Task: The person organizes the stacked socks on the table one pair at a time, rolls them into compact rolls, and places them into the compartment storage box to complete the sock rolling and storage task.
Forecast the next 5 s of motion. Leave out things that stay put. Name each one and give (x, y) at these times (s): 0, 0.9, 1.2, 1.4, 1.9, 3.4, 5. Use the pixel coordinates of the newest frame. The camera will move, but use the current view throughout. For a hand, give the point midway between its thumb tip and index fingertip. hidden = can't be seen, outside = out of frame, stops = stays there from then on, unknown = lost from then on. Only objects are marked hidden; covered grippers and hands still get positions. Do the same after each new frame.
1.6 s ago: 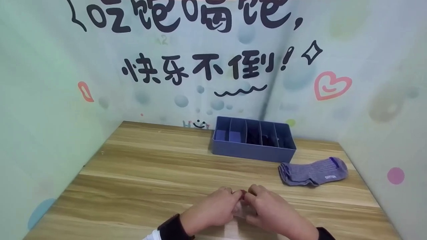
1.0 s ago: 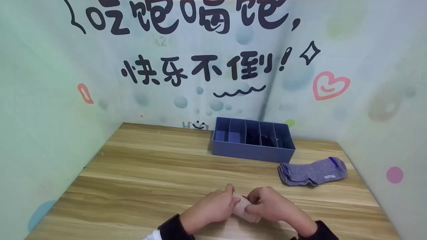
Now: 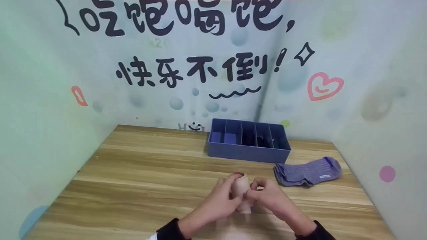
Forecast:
beige pair of socks: (242, 192) hidden hidden hidden (233, 135) stops
purple-gray pair of socks: (308, 173) (308, 173) (308, 173) (308, 173) (303, 172) (250, 189) (245, 195)
left hand: (243, 182) (239, 122) (237, 124) (237, 122) (235, 148) (238, 215) (237, 221)
right hand: (249, 189) (253, 174) (255, 174) (269, 172) (271, 186) unknown

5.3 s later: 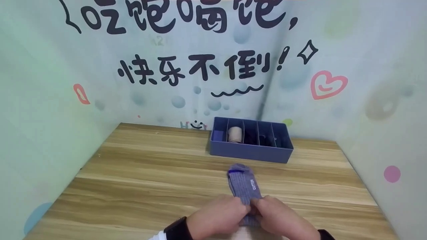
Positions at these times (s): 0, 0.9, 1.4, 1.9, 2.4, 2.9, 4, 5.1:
purple-gray pair of socks: (246, 193) (242, 198) (242, 196) (242, 195) (242, 194) (240, 192) (243, 199) (242, 202)
left hand: (238, 216) (236, 221) (241, 217) (239, 214) (240, 214) (242, 207) (239, 215) (240, 211)
right hand: (251, 209) (249, 225) (252, 214) (248, 217) (252, 214) (250, 207) (248, 211) (239, 211)

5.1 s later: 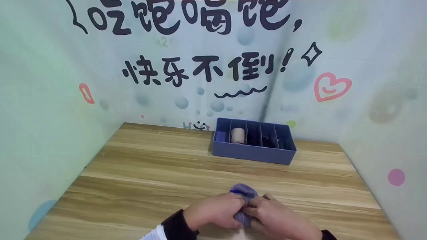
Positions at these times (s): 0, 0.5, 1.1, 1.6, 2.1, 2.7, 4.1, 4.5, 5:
purple-gray pair of socks: (244, 203) (245, 203) (245, 202) (246, 207) (248, 209) (245, 212) (246, 216) (248, 218) (246, 179)
left hand: (243, 212) (242, 205) (241, 202) (230, 213) (238, 209) (238, 211) (242, 206) (237, 201) (246, 161)
right hand: (242, 212) (248, 205) (250, 209) (251, 211) (252, 206) (254, 214) (247, 215) (251, 215) (247, 184)

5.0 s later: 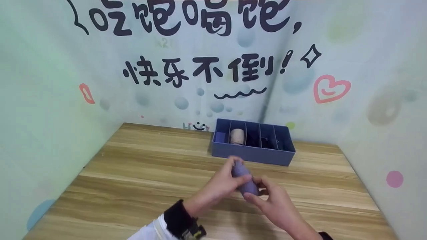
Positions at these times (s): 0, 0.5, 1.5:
purple-gray pair of socks: (245, 180) (226, 120) hidden
left hand: (245, 162) (226, 111) unknown

